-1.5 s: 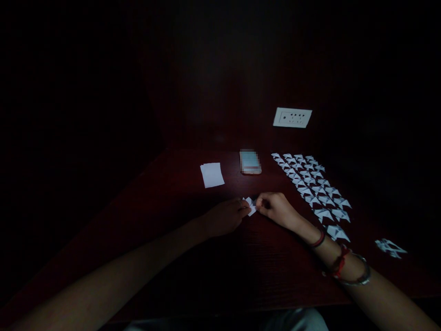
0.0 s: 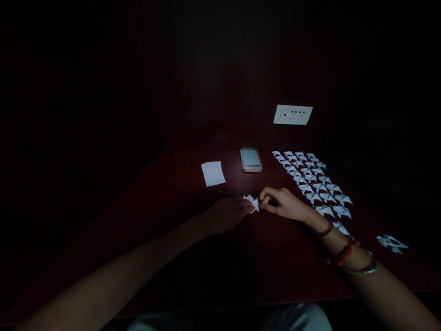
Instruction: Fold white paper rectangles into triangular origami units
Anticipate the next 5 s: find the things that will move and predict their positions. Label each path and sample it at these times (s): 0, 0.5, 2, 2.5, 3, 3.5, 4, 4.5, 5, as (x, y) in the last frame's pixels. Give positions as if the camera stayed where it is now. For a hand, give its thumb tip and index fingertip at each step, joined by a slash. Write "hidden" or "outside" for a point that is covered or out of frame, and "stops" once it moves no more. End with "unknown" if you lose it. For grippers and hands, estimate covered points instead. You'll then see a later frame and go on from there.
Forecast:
folded white origami paper: (252, 203) (252, 202) (250, 208) (250, 209) (253, 206) (260, 213) (257, 210) (256, 206) (254, 205)
left hand: (245, 215)/(256, 210) (247, 214)/(258, 211) (242, 210)/(248, 209) (242, 209)/(248, 206) (246, 203)/(249, 193) (252, 218)/(256, 214) (250, 219)/(256, 209) (251, 218)/(256, 211) (247, 216)/(256, 212)
right hand: (266, 207)/(260, 203) (264, 209)/(252, 209) (261, 216)/(255, 215) (259, 218)/(251, 211) (259, 201)/(257, 206) (263, 211)/(257, 206) (270, 218)/(261, 219) (266, 207)/(255, 205) (262, 215)/(258, 213)

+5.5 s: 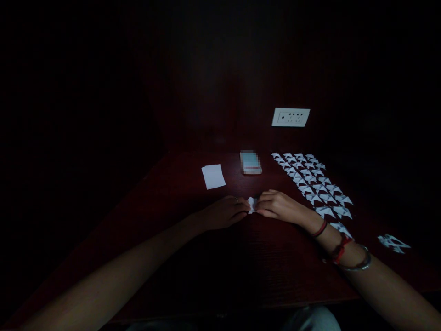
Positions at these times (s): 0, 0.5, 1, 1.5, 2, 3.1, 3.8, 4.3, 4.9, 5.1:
left hand: (247, 215)/(254, 213) (246, 215)/(254, 212) (248, 215)/(254, 209) (247, 216)/(257, 212) (247, 214)/(256, 211) (245, 213)/(255, 211) (237, 208)/(253, 209) stops
right hand: (260, 214)/(256, 212) (257, 211)/(255, 212) (256, 204)/(254, 207) (257, 206)/(258, 209) (260, 211)/(259, 209) (259, 206)/(258, 207) (267, 209)/(255, 213) stops

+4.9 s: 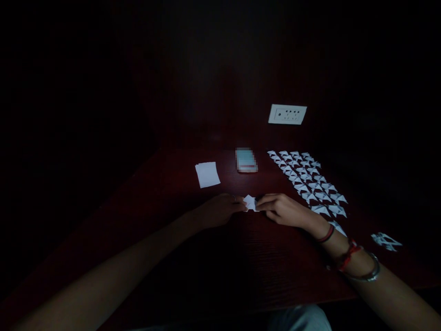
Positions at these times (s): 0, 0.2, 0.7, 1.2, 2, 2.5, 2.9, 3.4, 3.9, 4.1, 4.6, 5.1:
right hand: (267, 211)/(255, 214) (266, 211)/(253, 212) (264, 208)/(253, 201) (261, 215)/(254, 211) (258, 212)/(255, 213) (256, 204)/(254, 207) (256, 204)/(256, 207) (259, 207)/(255, 206) (259, 205)/(252, 208) (262, 209)/(251, 210) stops

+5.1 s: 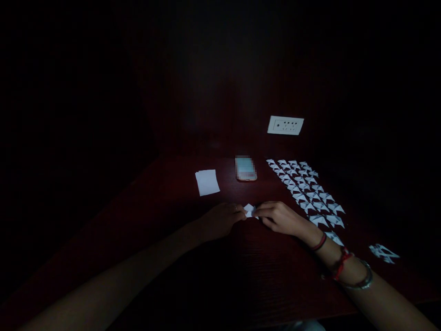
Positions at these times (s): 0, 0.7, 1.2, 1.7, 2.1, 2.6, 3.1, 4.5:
folded white origami paper: (249, 211) (252, 211) (250, 211) (253, 213) (258, 217) stops
left hand: (239, 219)/(248, 219) (239, 222)/(253, 219) (242, 223)/(254, 219) (238, 224)/(252, 221) (241, 224)/(255, 222) stops
right hand: (263, 218)/(253, 220) (264, 214)/(252, 213) (262, 217)/(249, 216) (261, 206)/(254, 199) (258, 212)/(253, 200) (260, 216)/(255, 216) (262, 218)/(255, 220) (264, 219)/(254, 218)

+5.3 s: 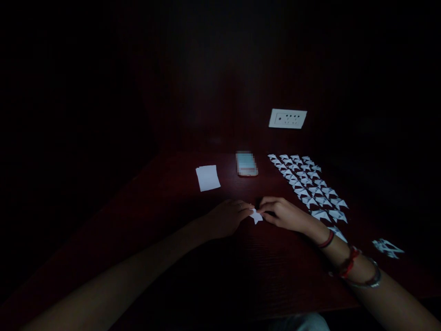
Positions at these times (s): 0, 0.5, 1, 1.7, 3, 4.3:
folded white origami paper: (256, 216) (256, 214) (255, 214) (255, 213) (254, 213) (251, 207)
right hand: (265, 215)/(256, 216) (266, 213)/(259, 214) (266, 213)/(258, 216) (265, 212)/(257, 213) (262, 212)/(252, 210) (259, 210)/(251, 203)

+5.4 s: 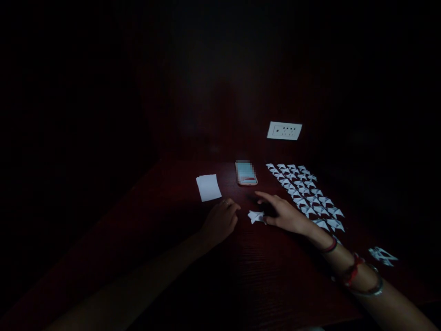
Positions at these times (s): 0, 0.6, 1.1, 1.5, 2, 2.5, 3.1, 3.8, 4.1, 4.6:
folded white origami paper: (256, 217) (255, 216) (256, 210) (256, 213) (260, 214) (359, 216) (354, 219) (353, 227) stops
left hand: (234, 214)/(241, 210) (235, 217)/(242, 213) (235, 216)/(243, 213) (235, 215)/(243, 210) (240, 215)/(248, 210) (324, 208)/(327, 193) (322, 216)/(328, 200) (197, 200)/(199, 185) (196, 203)/(199, 191) (196, 204)/(200, 193)
right hand: (265, 218)/(257, 193) (260, 222)/(257, 206) (262, 217)/(259, 204) (263, 219)/(260, 210) (267, 222)/(264, 212) (368, 221)/(360, 213) (365, 223)/(354, 215) (231, 202)/(226, 192) (213, 200)/(208, 194) (213, 200)/(209, 196)

